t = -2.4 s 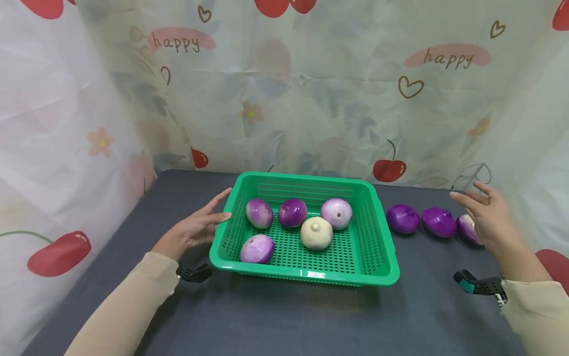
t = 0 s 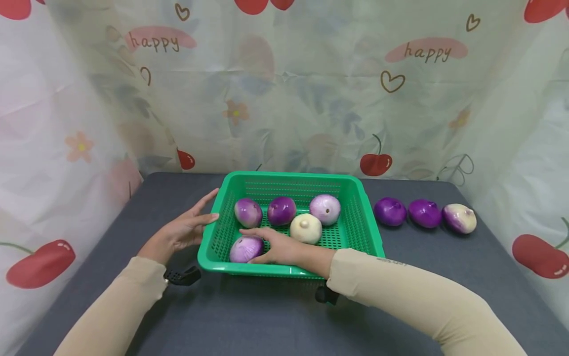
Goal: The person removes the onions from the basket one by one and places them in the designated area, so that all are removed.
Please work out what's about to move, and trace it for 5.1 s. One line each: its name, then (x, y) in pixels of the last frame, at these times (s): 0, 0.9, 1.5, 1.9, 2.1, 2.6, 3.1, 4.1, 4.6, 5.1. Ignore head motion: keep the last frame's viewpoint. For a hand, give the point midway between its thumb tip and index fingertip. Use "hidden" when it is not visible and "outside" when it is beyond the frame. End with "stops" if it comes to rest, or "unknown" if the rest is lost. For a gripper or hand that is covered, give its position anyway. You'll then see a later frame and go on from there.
purple onion with pale lilac base: (246, 250) (249, 235) (276, 215) (314, 200) (343, 190) (394, 188) (420, 202) (401, 232) (398, 238) (397, 238)
right hand: (246, 243) (246, 231) (276, 209) (317, 197) (343, 186) (393, 182) (414, 194) (394, 227) (389, 232) (388, 231)

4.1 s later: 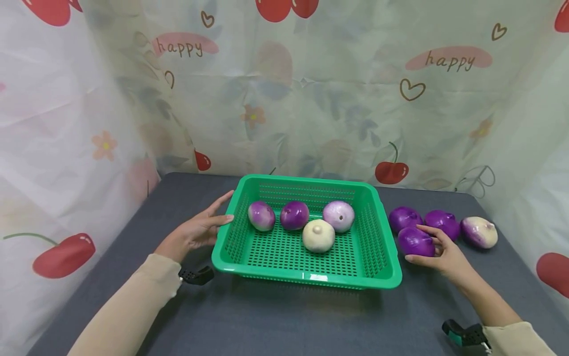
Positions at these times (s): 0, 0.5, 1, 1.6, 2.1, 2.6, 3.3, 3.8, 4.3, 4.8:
right hand: (409, 238) (403, 243) (403, 241) (405, 240) (409, 238) (412, 212) (344, 176) (304, 188) (291, 194) (287, 205)

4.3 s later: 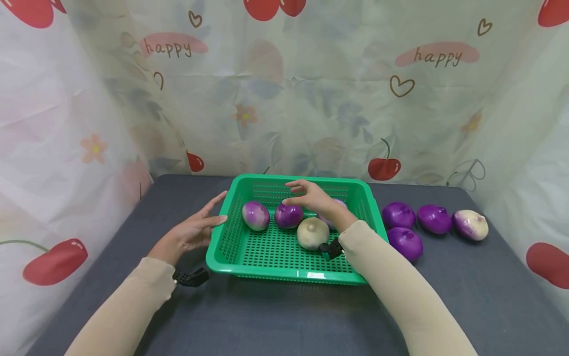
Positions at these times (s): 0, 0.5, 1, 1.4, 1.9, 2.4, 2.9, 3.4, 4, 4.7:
cream onion with deep purple base: (288, 215) (287, 215) (285, 217) (285, 217) (286, 188) (310, 173) (347, 182) (382, 186) (422, 206) (449, 238)
right hand: (284, 193) (281, 204) (282, 215) (282, 215) (284, 187) (308, 173) (340, 180) (374, 185) (415, 202) (440, 231)

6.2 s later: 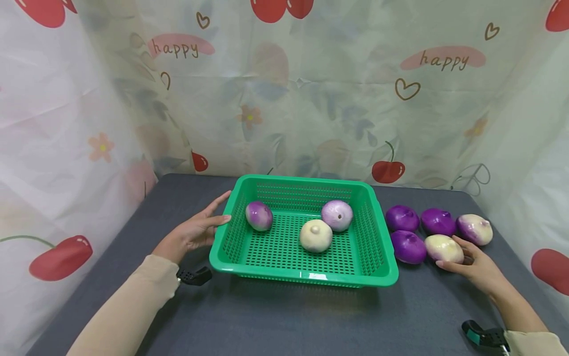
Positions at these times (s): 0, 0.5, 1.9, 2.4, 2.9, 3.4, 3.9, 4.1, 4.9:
cream onion with light purple base: (316, 235) (316, 235) (316, 235) (316, 235) (316, 235) (316, 235) (307, 237) (306, 230) (343, 188)
right hand: (440, 245) (441, 243) (384, 176) (325, 185) (309, 204) (308, 222) (304, 235) (302, 228) (338, 187)

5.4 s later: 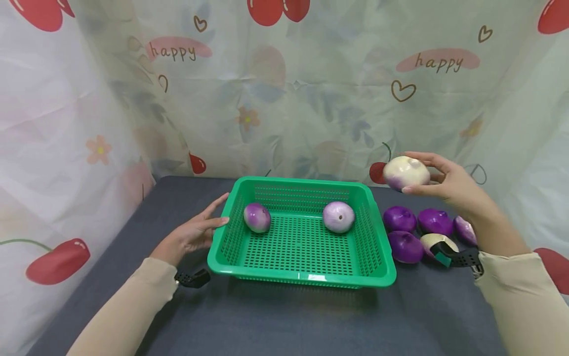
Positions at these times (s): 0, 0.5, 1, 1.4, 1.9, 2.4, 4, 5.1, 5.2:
cream onion with light purple base: (406, 174) (469, 196) (489, 238) (482, 252) (479, 255) stops
right hand: (400, 172) (459, 191) (481, 227) (475, 241) (473, 242) (472, 240) (467, 202) (326, 180) (325, 181)

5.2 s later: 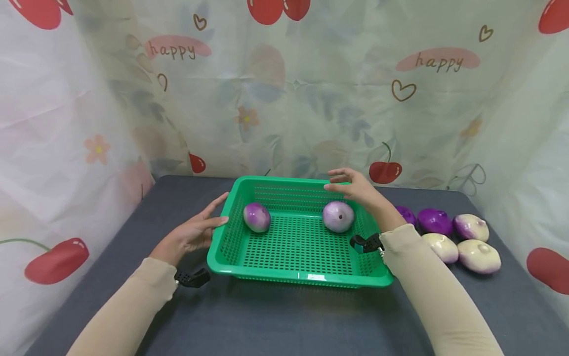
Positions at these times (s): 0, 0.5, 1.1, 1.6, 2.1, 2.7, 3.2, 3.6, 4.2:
purple onion with pale lilac base: (338, 217) (338, 217) (327, 233) (327, 233) (326, 230) (326, 194) (359, 189) (389, 200) (431, 224)
right hand: (325, 181) (326, 192) (318, 227) (317, 228) (316, 221) (324, 190) (355, 186) (386, 197) (427, 222)

